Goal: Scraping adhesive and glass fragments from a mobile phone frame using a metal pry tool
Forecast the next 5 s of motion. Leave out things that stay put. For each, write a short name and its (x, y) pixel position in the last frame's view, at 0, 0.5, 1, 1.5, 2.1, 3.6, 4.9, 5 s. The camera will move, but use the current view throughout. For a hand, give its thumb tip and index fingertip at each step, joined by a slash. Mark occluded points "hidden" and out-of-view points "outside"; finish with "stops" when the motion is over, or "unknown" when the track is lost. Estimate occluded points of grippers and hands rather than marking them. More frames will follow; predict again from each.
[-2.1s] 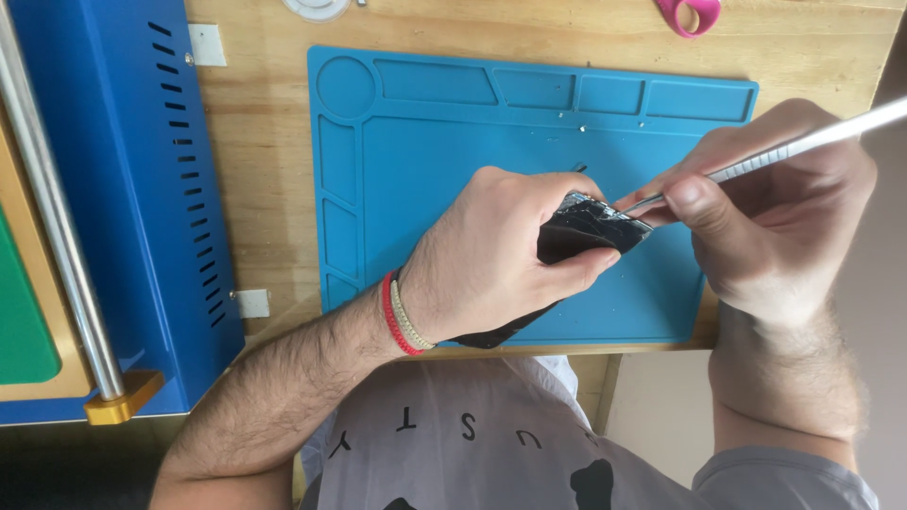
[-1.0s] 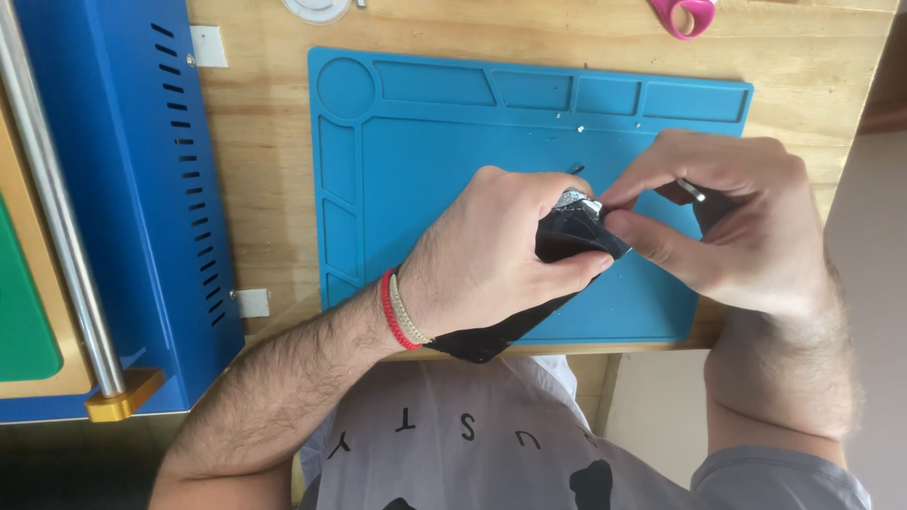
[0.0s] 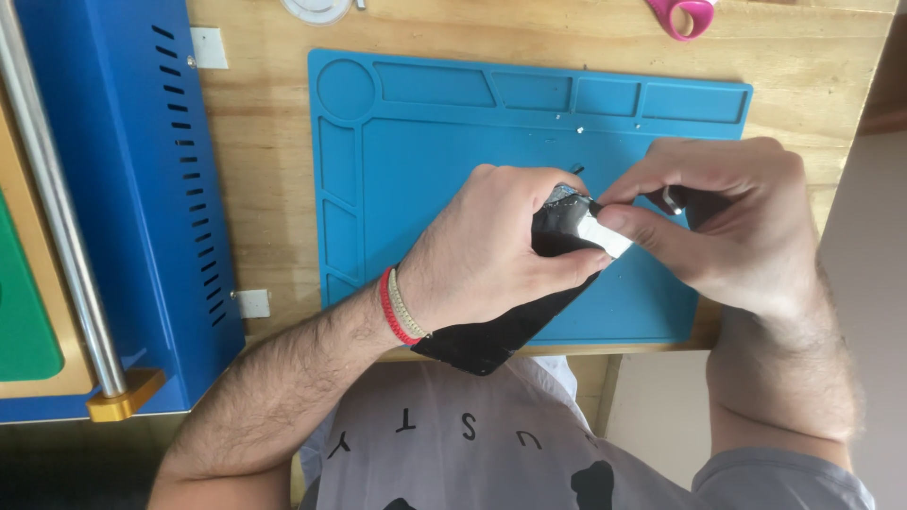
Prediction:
cracked black phone: (527, 297) (526, 300) (526, 298) (526, 295) (513, 291) (575, 267) (554, 249) (553, 252)
metal scalpel-like pry tool: (672, 201) (655, 203) (656, 191) (652, 190) (580, 234) (701, 153) (708, 169) (706, 163)
left hand: (605, 253)/(562, 248) (604, 257)/(560, 253) (606, 255)/(559, 247) (602, 249)/(564, 242) (592, 236)/(561, 222) (636, 279)/(623, 254) (620, 199)/(586, 155) (623, 200)/(583, 142)
right hand: (598, 209)/(612, 209) (599, 207)/(612, 213) (593, 205)/(608, 208) (603, 198)/(597, 200) (592, 185)/(588, 187) (642, 146)/(669, 155) (625, 210)/(627, 177) (623, 201)/(626, 179)

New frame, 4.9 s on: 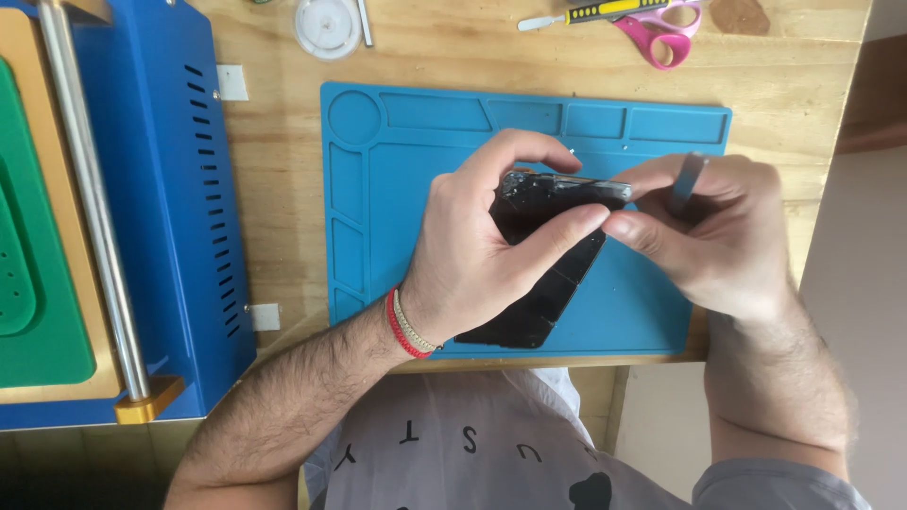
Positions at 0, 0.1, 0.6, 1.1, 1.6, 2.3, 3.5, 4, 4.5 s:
cracked black phone: (546, 258) (544, 261) (544, 239) (568, 204) (588, 207) (576, 201) (447, 258) (449, 260) (403, 199)
metal scalpel-like pry tool: (685, 184) (682, 179) (662, 170) (703, 134) (728, 142) (716, 113) (694, 274) (671, 315) (637, 291)
left hand: (600, 210)/(570, 172) (602, 211)/(567, 160) (618, 386)/(606, 348) outside outside (578, 289)/(532, 284) (568, 268)/(572, 248) (574, 264)/(578, 250) (513, 228)/(478, 189)
right hand: (612, 222)/(612, 192) (609, 213)/(611, 194) (603, 194)/(609, 198) (648, 148)/(671, 162) (675, 146)/(697, 157) (656, 122)/(670, 127) (614, 249)/(620, 235) (609, 255)/(622, 242) (631, 238)/(604, 264)

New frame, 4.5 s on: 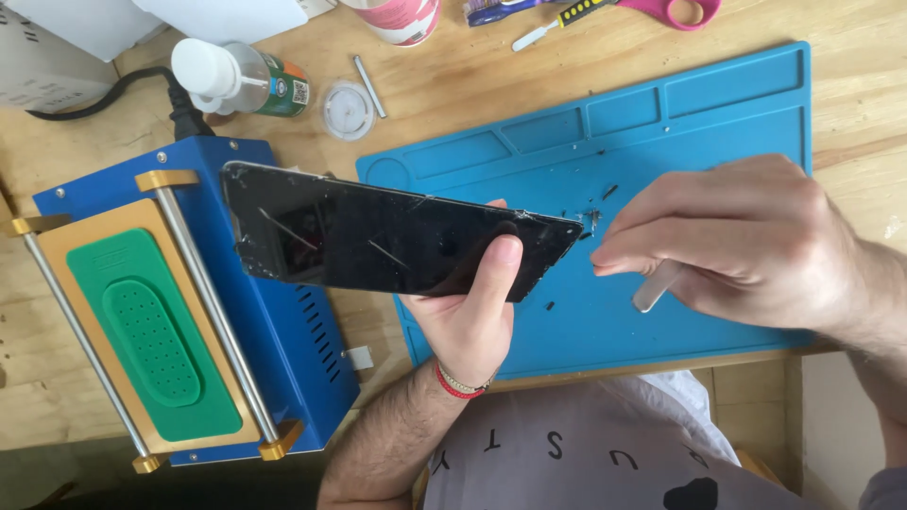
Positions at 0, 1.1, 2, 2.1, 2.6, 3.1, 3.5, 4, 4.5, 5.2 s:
cracked black phone: (397, 238) (455, 271) (407, 229) (409, 229) (416, 235) (424, 239) (437, 237) (446, 228) (458, 217) (467, 202)
metal scalpel-like pry tool: (660, 280) (716, 246) (681, 276) (686, 275) (690, 303) (808, 224) (761, 169) (753, 153) (710, 152) (720, 108)
left hand: (511, 238)/(468, 209) (591, 269)/(597, 253) (519, 230)/(489, 207) (522, 234)/(480, 202) (532, 243)/(510, 227) (547, 252)/(531, 234) (557, 254)/(547, 236) (561, 251)/(555, 236) (566, 232)/(554, 222) (567, 237)/(552, 223)
right hand: (648, 220)/(612, 258) (615, 255)/(616, 225) (618, 247)/(612, 262) (597, 266)/(634, 246) (632, 280)/(716, 283) outside/(740, 208) (683, 214)/(664, 197) (677, 196)/(657, 181) (656, 172)/(645, 178) (675, 124)/(650, 126)

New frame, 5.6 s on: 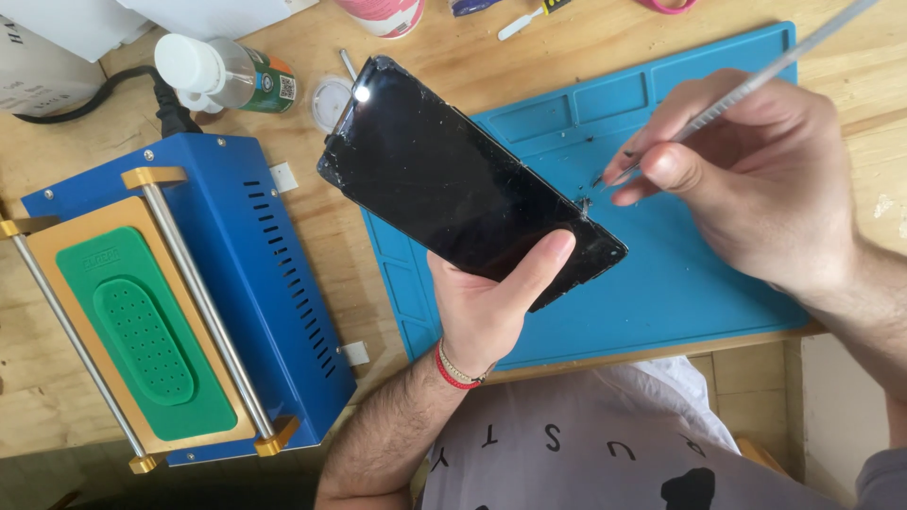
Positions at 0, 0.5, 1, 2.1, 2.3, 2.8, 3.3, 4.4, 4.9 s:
cracked black phone: (462, 193) (458, 191) (453, 193) (453, 196) (450, 190) (480, 178) (486, 180) (478, 186) (473, 183)
metal scalpel-like pry tool: (730, 99) (744, 121) (733, 125) (737, 127) (734, 123) (637, 265) (730, 369) (721, 370) (699, 349)
left hand: (567, 232)/(554, 222) (564, 230)/(548, 217) (559, 229)/(552, 214) (567, 230)/(557, 234) (558, 225)/(546, 223) (563, 246)/(545, 207) (559, 264)/(498, 281) (542, 267)/(506, 273) (543, 237)/(535, 224)
right hand: (652, 168)/(639, 151) (646, 171)/(656, 152) (632, 179)/(624, 178) (625, 186)/(630, 184) (625, 186)/(621, 193) (660, 283)/(662, 269) (628, 300)/(647, 305) (636, 287)/(641, 306) (629, 249)/(624, 250)

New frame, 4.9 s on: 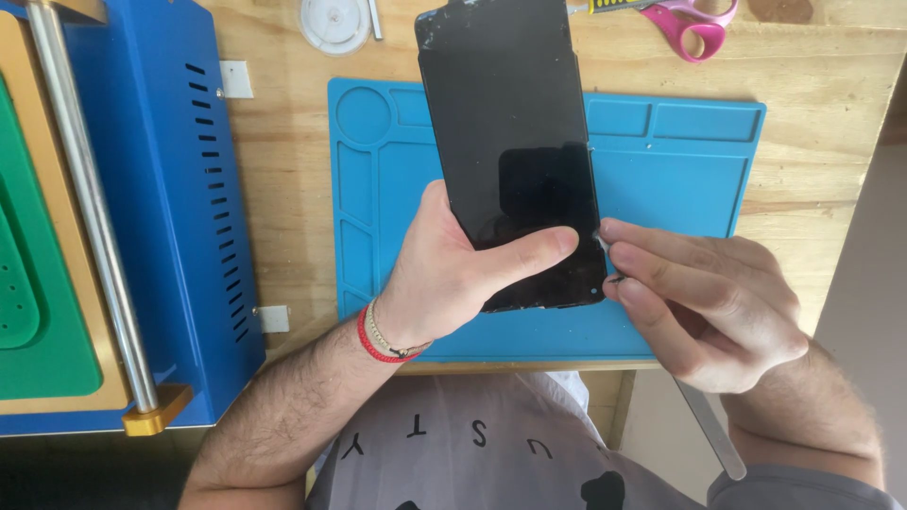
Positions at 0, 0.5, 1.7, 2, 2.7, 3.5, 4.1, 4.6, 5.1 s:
metal scalpel-like pry tool: (677, 371) (686, 354) (675, 379) (674, 363) (716, 373) (686, 377) (730, 376) (727, 374) (675, 373)
left hand: (575, 233)/(562, 218) (577, 233)/(578, 206) (578, 239)/(553, 232) (571, 226)/(563, 216) (577, 235)/(541, 237) (578, 236)/(564, 220) (577, 254)/(561, 225) (573, 252)/(539, 242) (564, 241)/(525, 236)
right hand: (623, 266)/(628, 266) (644, 244)/(636, 260) (628, 274)/(633, 273) (637, 257)/(631, 273) (635, 285)/(641, 282) (636, 273)/(644, 274) (637, 284)/(647, 294) (635, 283)/(644, 297) (617, 275)/(623, 273)

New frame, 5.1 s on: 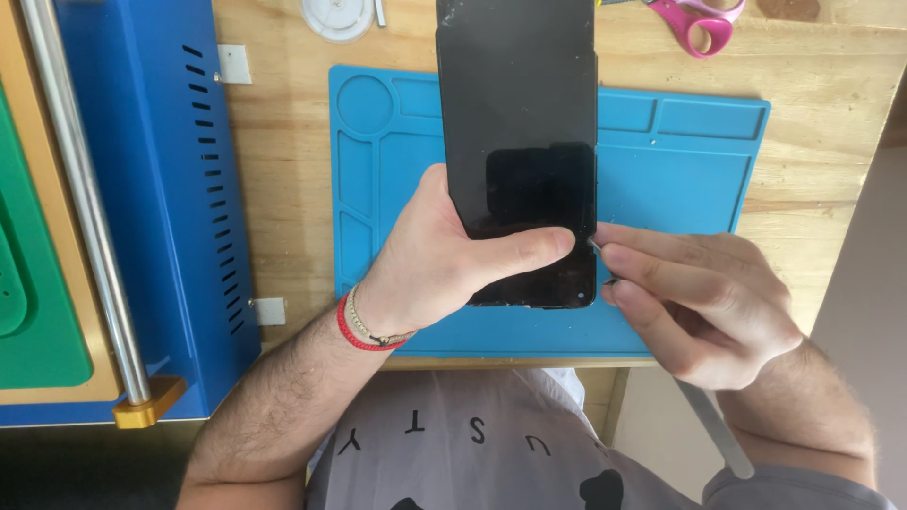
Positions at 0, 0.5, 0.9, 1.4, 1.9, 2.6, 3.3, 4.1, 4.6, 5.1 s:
cracked black phone: (520, 144) (508, 142) (506, 137) (511, 127) (516, 129) (496, 127) (494, 125) (499, 129) stops
metal scalpel-like pry tool: (677, 371) (654, 356) (725, 314) (775, 199) (740, 192) (807, 185) (802, 213) (831, 228) (784, 205) (777, 192)
left hand: (570, 237)/(530, 231) (566, 219)/(550, 221) (570, 220)/(564, 216) (584, 227)/(547, 245) (593, 236)/(530, 260) (577, 223)/(562, 214) (577, 219)/(568, 205) (580, 223)/(575, 210) (583, 227)/(568, 222) (587, 224)/(553, 243)
right hand: (620, 272)/(626, 270) (620, 252)/(614, 272) (665, 208)/(668, 223) (686, 213)/(684, 195) (634, 230)/(623, 220) (641, 216)/(674, 214) (656, 229)/(687, 248) (773, 192)/(701, 202) (679, 226)/(652, 209) (662, 213)/(686, 197)

